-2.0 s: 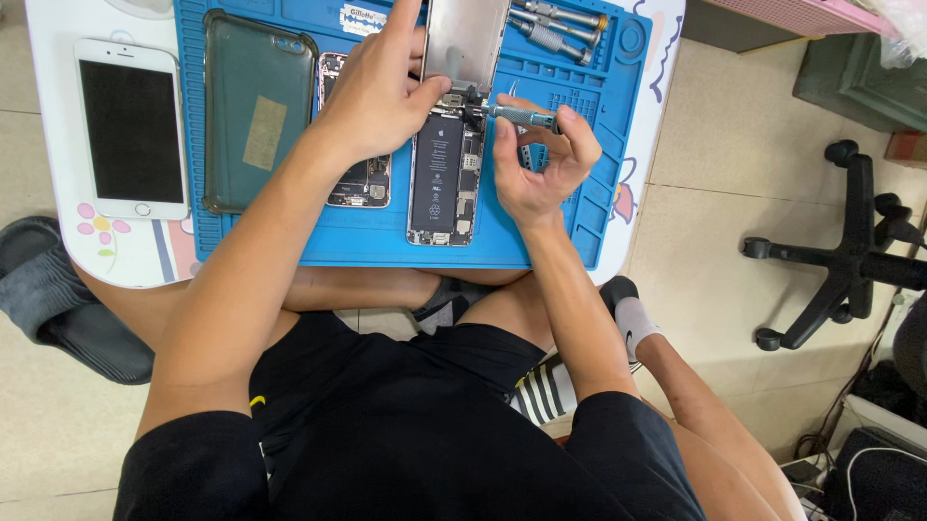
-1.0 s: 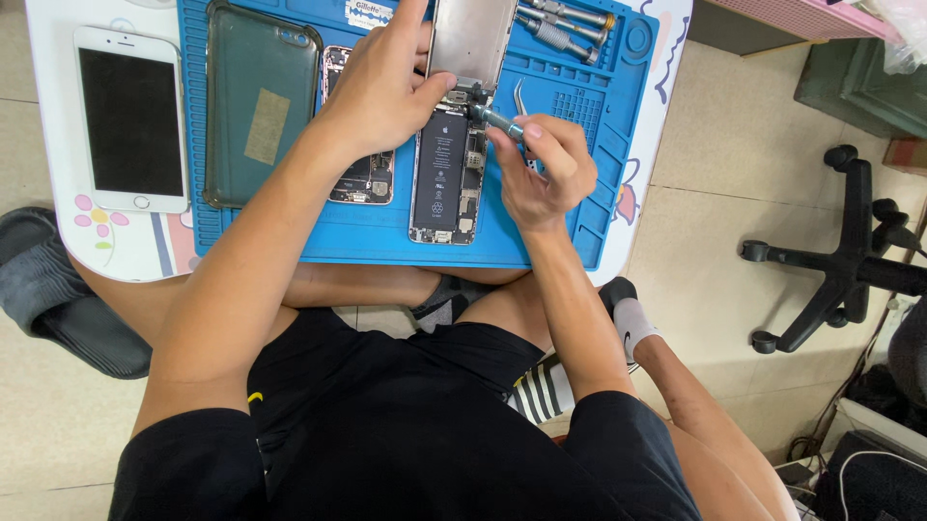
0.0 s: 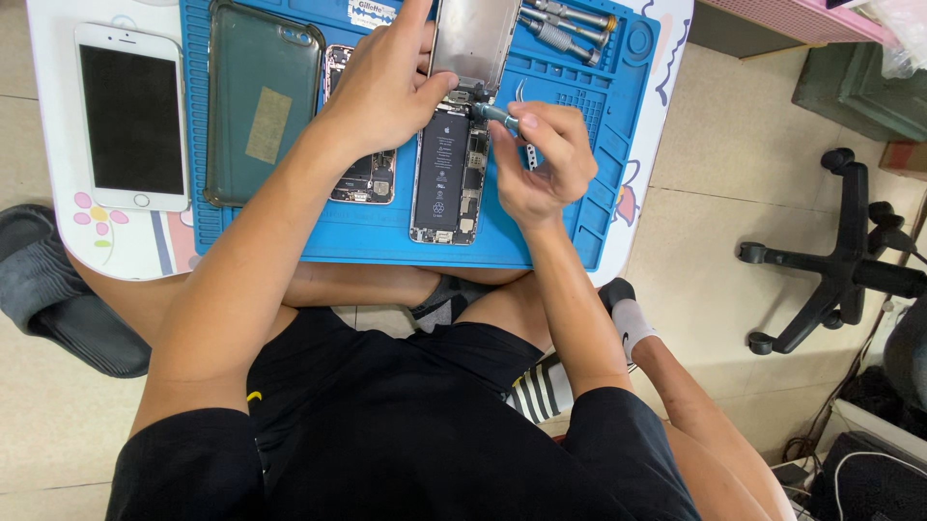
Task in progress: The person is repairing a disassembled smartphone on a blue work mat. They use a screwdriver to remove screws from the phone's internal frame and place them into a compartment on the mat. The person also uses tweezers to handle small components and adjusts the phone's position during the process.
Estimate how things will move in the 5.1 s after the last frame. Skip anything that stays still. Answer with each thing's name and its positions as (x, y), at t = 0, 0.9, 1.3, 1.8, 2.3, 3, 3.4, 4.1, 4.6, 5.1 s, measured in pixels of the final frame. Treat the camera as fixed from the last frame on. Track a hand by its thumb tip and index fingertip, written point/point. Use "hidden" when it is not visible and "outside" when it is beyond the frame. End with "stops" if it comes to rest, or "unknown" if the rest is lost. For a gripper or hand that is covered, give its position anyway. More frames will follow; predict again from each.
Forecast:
blue precision screwdriver: (498, 116) (491, 114) (486, 114) (489, 114) (491, 114) (495, 107) (498, 105) (576, 108) (497, 125) (481, 117)
left hand: (453, 75)/outside (454, 78)/outside (454, 74)/outside (452, 76)/outside (442, 59)/outside stops
right hand: (499, 120)/(524, 120) (494, 116)/(508, 118) (476, 123)/(500, 120) (489, 125)/(508, 121) (480, 126)/(511, 119) (503, 113)/(515, 107) (496, 106)/(526, 95) (566, 120)/(597, 84) (481, 107)/(478, 106) (474, 104)/(469, 101)

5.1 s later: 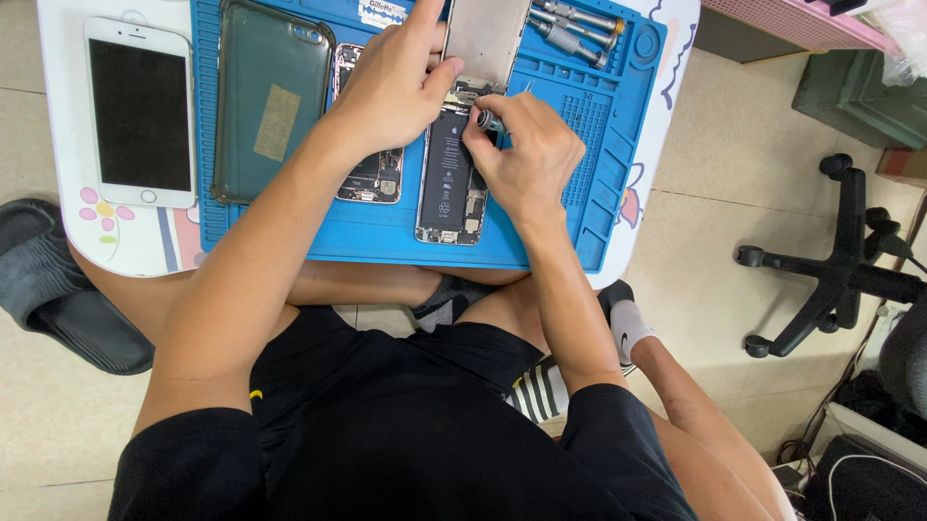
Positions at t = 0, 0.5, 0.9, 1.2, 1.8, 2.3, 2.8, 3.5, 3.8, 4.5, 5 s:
blue precision screwdriver: (488, 120) (488, 109) (479, 112) (477, 111) (478, 109) (479, 110) (480, 113) (493, 124) (539, 122) (505, 124) (486, 122)
opened smartphone's display panel: (485, 36) (487, 35) (488, 32) (489, 30) (494, 22) (496, 19) (492, 24) (488, 28) stops
right hand: (481, 107)/(476, 105) (488, 116)/(489, 105) (487, 120)/(490, 106) (488, 119)/(490, 109) (486, 118)/(491, 105) (487, 117)/(492, 108) (484, 121)/(491, 109) (492, 129)/(495, 119) (527, 113)/(530, 119) (487, 116)/(487, 110) (487, 121)/(478, 107)

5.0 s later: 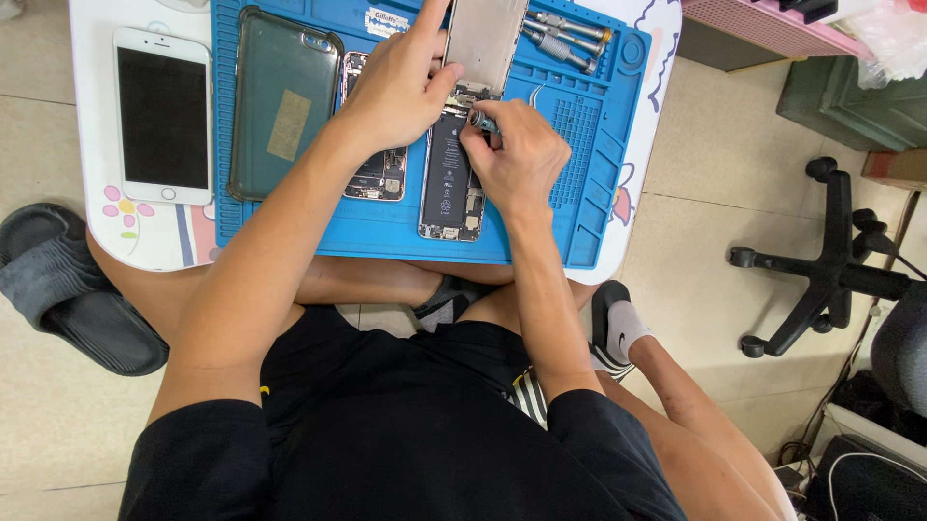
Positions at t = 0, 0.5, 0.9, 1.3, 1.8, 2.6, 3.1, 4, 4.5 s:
blue precision screwdriver: (484, 123) (481, 118) (474, 121) (476, 119) (476, 120) (482, 122) (570, 127) hidden hidden
curved metal tweezers: (535, 97) (535, 97) (535, 97) (535, 97) (535, 97) (535, 97) (535, 97) (564, 117) (532, 124)
right hand: (484, 122)/(476, 109) (482, 124)/(482, 110) (475, 124)/(487, 114) (477, 123)/(487, 109) (478, 124)/(485, 110) (481, 126)/(487, 111) (562, 110)/(569, 111) (567, 116)/(565, 97) (515, 116)/(524, 113)

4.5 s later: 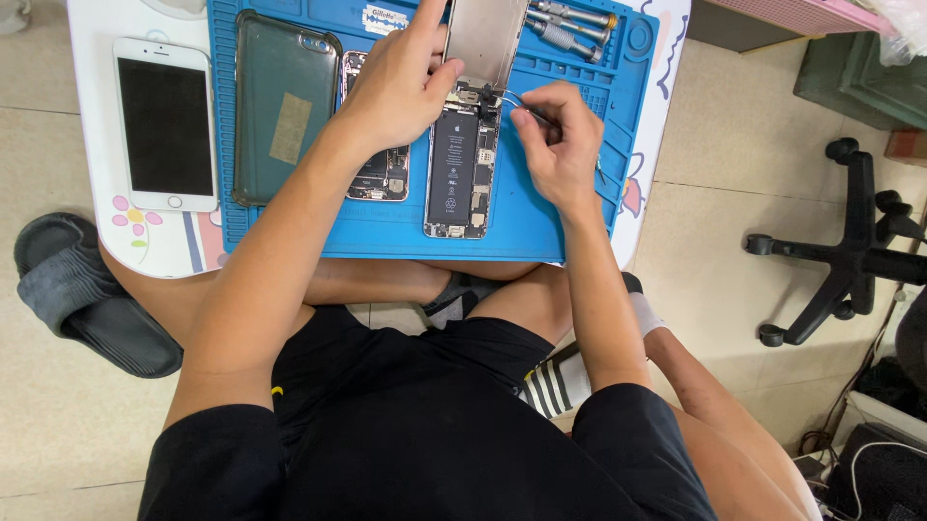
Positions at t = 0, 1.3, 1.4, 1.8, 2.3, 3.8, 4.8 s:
left hand: (455, 63)/outside (455, 65)/outside (453, 63)/outside (453, 65)/outside (456, 65)/(463, 3) (457, 61)/(443, 55) (469, 84)/(460, 37)
right hand: (518, 108)/(527, 104) (497, 114)/(502, 106) stops

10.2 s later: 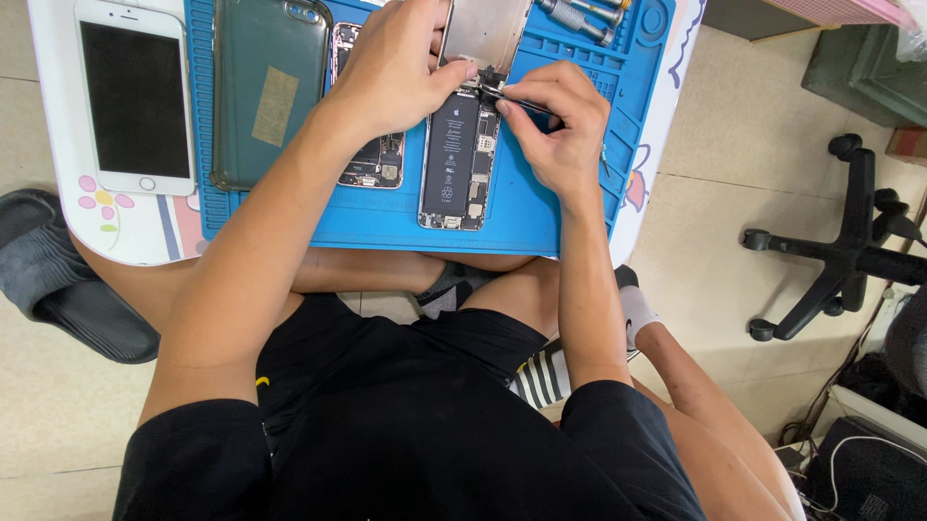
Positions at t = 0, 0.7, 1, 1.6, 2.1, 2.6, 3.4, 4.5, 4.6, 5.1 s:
curved metal tweezers: (523, 103) (524, 102) (523, 103) (524, 102) (524, 102) (524, 103) (524, 102) (542, 129) stops
left hand: (470, 65)/(465, 27) (472, 64)/(461, 25) (472, 64)/(464, 28) (470, 63)/(469, 27) (472, 65)/(471, 27) (471, 63)/(468, 30) (472, 64)/(466, 21) (469, 65)/outside (467, 66)/outside (472, 67)/outside
right hand: (501, 96)/(506, 92) (502, 96)/(505, 93) (501, 97)/(505, 91) (502, 95)/(506, 92) (503, 94)/(506, 91) (501, 95)/(504, 92) (503, 95)/(506, 92) (577, 102)/(597, 81) (581, 115)/(590, 101) (606, 111)/(659, 90)

